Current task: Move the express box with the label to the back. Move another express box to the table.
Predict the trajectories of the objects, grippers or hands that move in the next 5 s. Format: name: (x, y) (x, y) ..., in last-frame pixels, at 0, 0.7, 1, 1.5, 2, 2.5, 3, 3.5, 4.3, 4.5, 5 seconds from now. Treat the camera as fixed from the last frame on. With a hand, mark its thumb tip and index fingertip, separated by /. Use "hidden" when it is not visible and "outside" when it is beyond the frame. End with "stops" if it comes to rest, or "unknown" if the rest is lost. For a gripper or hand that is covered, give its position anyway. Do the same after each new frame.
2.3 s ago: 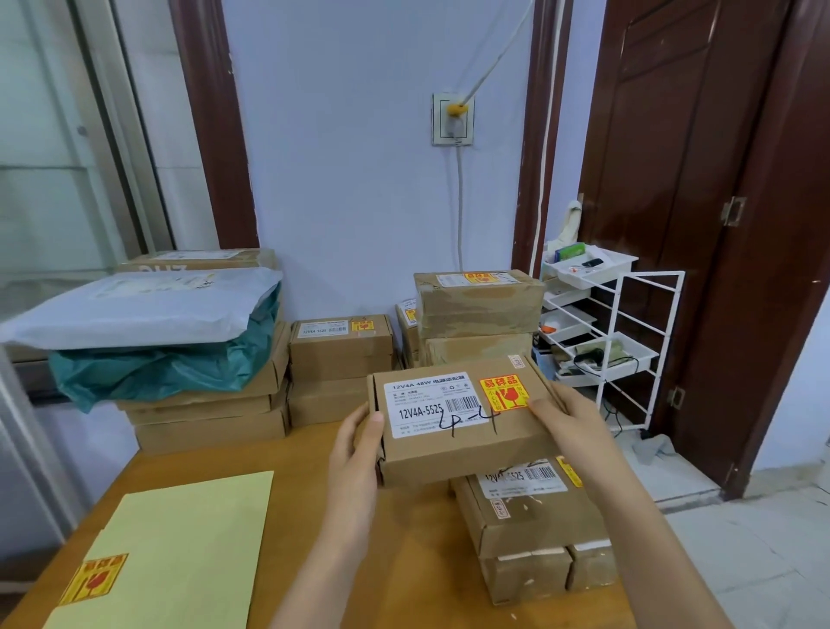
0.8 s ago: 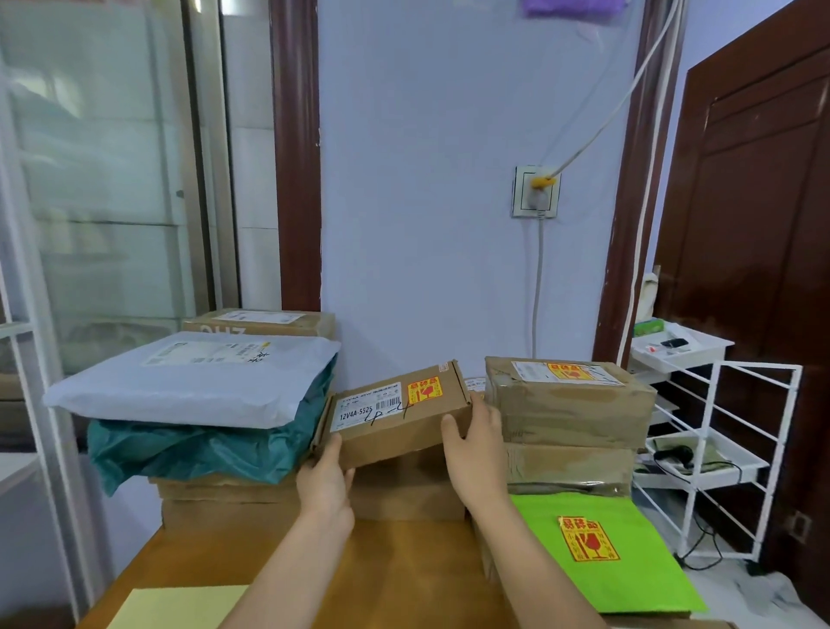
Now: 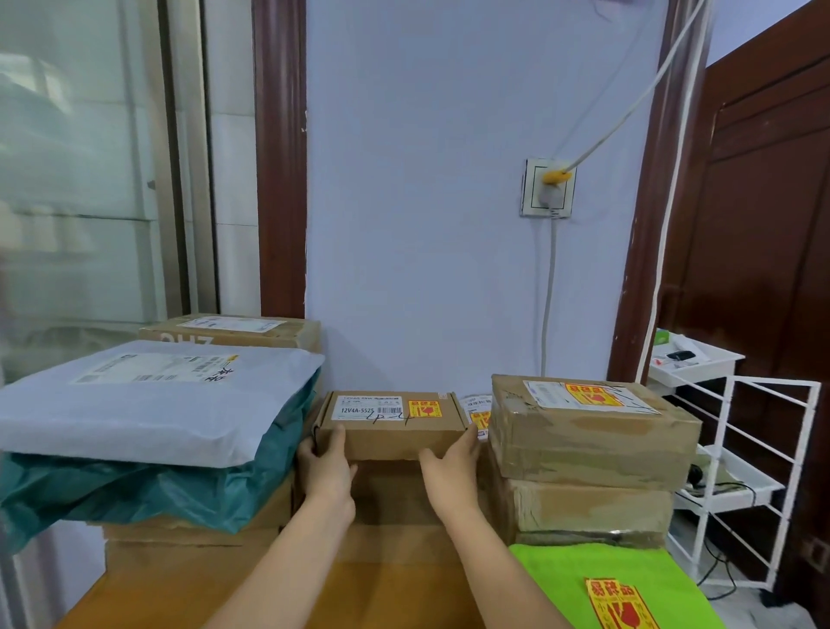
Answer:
flat cardboard box marked 2-2: outside outside outside outside outside outside outside outside outside outside (473, 626)
left hand: (338, 426)/(317, 426) (355, 441)/(302, 410) (360, 461)/(312, 424) (380, 539)/(366, 498) outside outside outside outside outside outside outside/(327, 566)
right hand: (428, 449)/(478, 418) (416, 444)/(467, 406) (419, 449)/(466, 413) (431, 520)/(428, 493) outside/(625, 623) outside outside outside outside outside (598, 582)/(582, 558)

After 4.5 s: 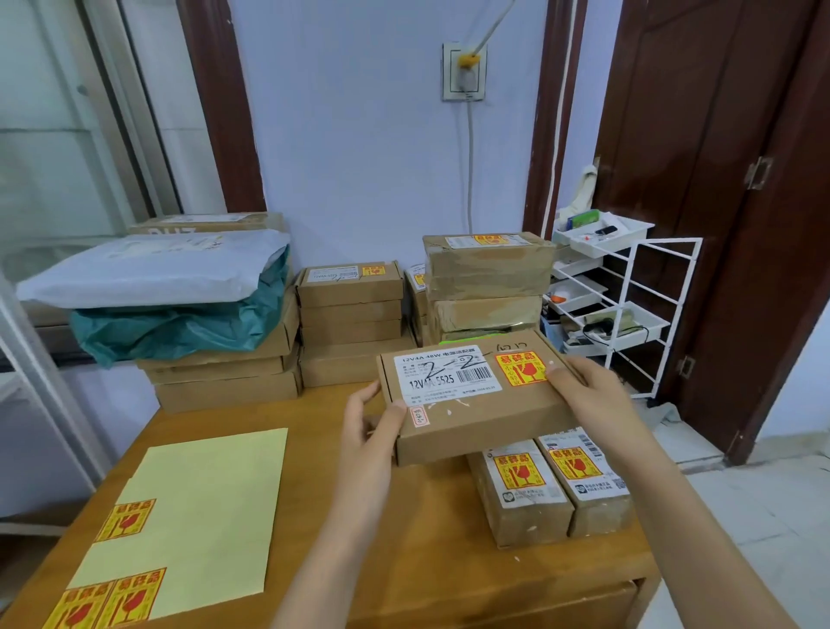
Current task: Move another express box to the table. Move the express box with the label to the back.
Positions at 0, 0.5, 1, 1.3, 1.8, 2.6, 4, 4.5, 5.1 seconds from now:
flat cardboard box marked 2-2: (477, 392) (401, 347) (366, 293) (355, 271) (347, 252) (352, 257) stops
left hand: (399, 397)/(388, 374) (326, 351)/(315, 326) (291, 303)/(287, 301) (292, 280)/(285, 290) (306, 257)/(276, 255) (331, 263)/(286, 240) (341, 321)/(329, 302) (405, 374)/(403, 366) (443, 385)/(437, 382)
right hand: (549, 360)/(534, 362) (469, 321)/(466, 318) (419, 281)/(430, 257) (400, 252)/(414, 231) (388, 244)/(399, 221) (383, 261)/(404, 251) (375, 298)/(384, 276) (415, 337)/(406, 312) (574, 368)/(573, 353)

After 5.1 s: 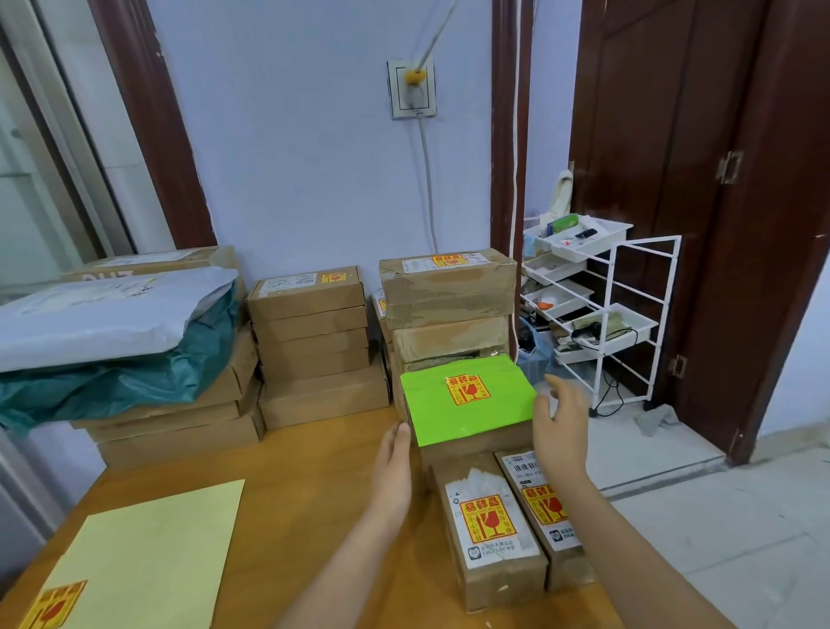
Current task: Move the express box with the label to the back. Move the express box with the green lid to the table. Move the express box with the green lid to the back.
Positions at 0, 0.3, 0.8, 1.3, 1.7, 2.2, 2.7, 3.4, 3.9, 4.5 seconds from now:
cardboard box with green lid: (471, 409) (470, 408) (468, 408) (451, 409) (384, 411) (322, 455) stops
left hand: (404, 425)/(400, 419) (411, 429)/(410, 424) (414, 432)/(422, 422) (388, 426)/(394, 417) (311, 429)/(322, 419) (238, 463)/(255, 463) (213, 443)/(239, 447) (294, 400)/(305, 375) (308, 397)/(310, 382) (309, 391)/(305, 374)
right hand: (544, 394)/(544, 376) (543, 393)/(545, 381) (537, 395)/(524, 392) (514, 393)/(504, 388) (447, 379)/(438, 377) (383, 414)/(379, 434) (391, 368)/(377, 383) (342, 362)/(334, 366) (349, 378)/(343, 383) (345, 371)/(337, 369)

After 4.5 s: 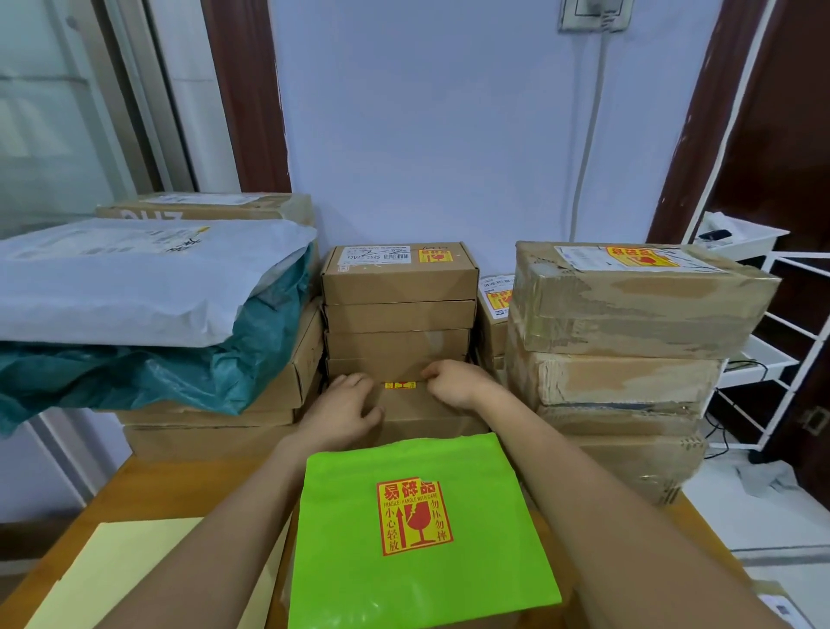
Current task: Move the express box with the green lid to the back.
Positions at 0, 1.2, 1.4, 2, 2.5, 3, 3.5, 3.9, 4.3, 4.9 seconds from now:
cardboard box with green lid: (418, 538) (418, 538) (418, 538) (410, 542) (412, 430) (406, 359) (397, 352) (398, 353) (395, 364) (395, 364)
wide flat cardboard box: (407, 409) (425, 475) stops
left hand: (383, 402)/(379, 376) (273, 479)/(304, 471) (252, 533)/(286, 530) (275, 565)/(298, 545) (287, 429)/(317, 406) (337, 336)/(322, 333) (337, 349)/(309, 342) (345, 356)/(309, 346) (352, 416)/(316, 401) (539, 619)/(527, 611)
right hand: (432, 384)/(419, 375) (500, 404)/(475, 404) (534, 456)/(519, 457) (542, 508)/(510, 516) (530, 413)/(495, 414) (478, 345)/(463, 341) (466, 341)/(468, 334) (463, 349)/(478, 339) (482, 386)/(493, 377) (606, 533)/(579, 529)

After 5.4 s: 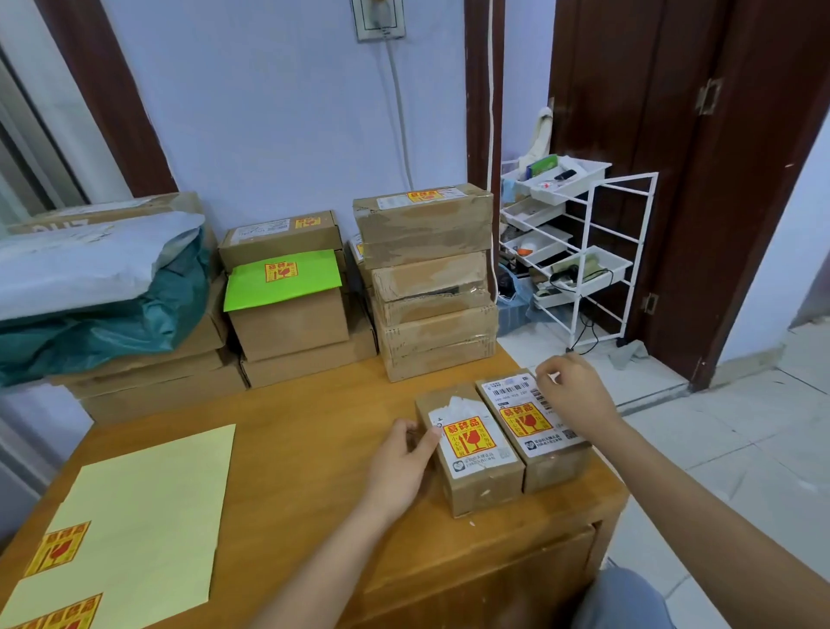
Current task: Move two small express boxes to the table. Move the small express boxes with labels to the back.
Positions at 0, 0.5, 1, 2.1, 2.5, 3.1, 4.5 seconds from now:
small cardboard box with torn label: (468, 447) (458, 444) (409, 408) (198, 198) (217, 164) (254, 204) (253, 204)
small cardboard box with barcode label: (530, 427) (521, 424) (479, 392) (295, 178) (287, 153) (303, 195) (303, 200)
left hand: (437, 426)/(429, 429) (426, 413)/(420, 406) (383, 382)/(373, 373) (184, 179)/(200, 187) (195, 147)/(207, 156) (239, 196)/(235, 205) (265, 226)/(257, 198)
right hand: (541, 375)/(536, 377) (535, 390)/(526, 401) (496, 377)/(489, 365) (322, 182)/(313, 157) (300, 140)/(313, 141) (319, 185)/(322, 186) (302, 248)/(311, 208)

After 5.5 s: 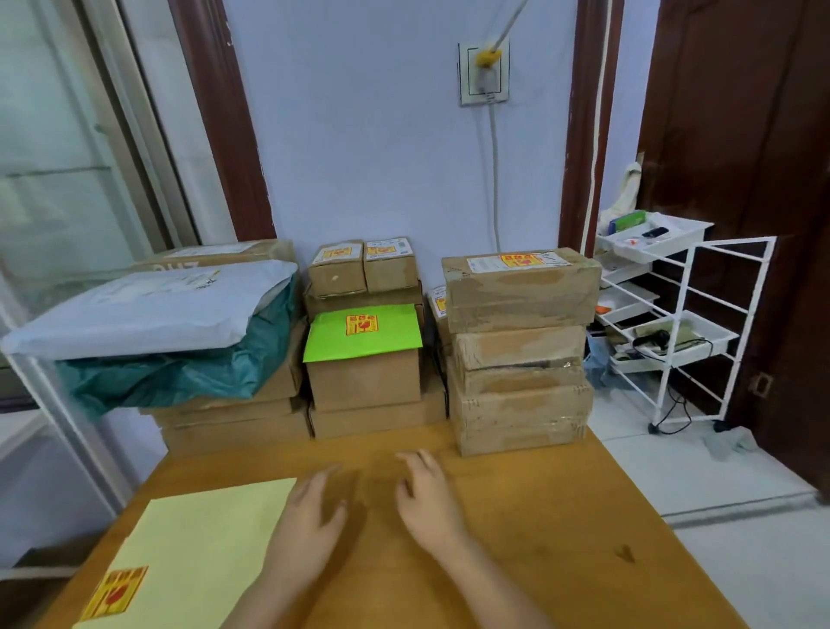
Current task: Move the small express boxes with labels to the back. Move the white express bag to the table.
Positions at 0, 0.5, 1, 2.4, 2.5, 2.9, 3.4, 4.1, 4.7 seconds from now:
white plastic express bag: (156, 307) (156, 307) (156, 307) (160, 309) (163, 309) (174, 307) (178, 310) (217, 301) (261, 319)
left hand: (345, 496)/(339, 460) (345, 521)/(338, 485) (294, 474)/(299, 464) (135, 307)/(126, 324) (136, 307)/(129, 327) (148, 307)/(152, 317) (157, 320)/(159, 324) (91, 309)/(119, 310) (152, 308)/(171, 329)
right hand: (398, 477)/(392, 448) (404, 492)/(401, 461) (407, 493)/(400, 463) (253, 299)/(247, 326) (251, 296)/(241, 320) (257, 277)/(242, 302) (254, 283)/(251, 304) (275, 305)/(292, 301) (318, 308)/(320, 291)

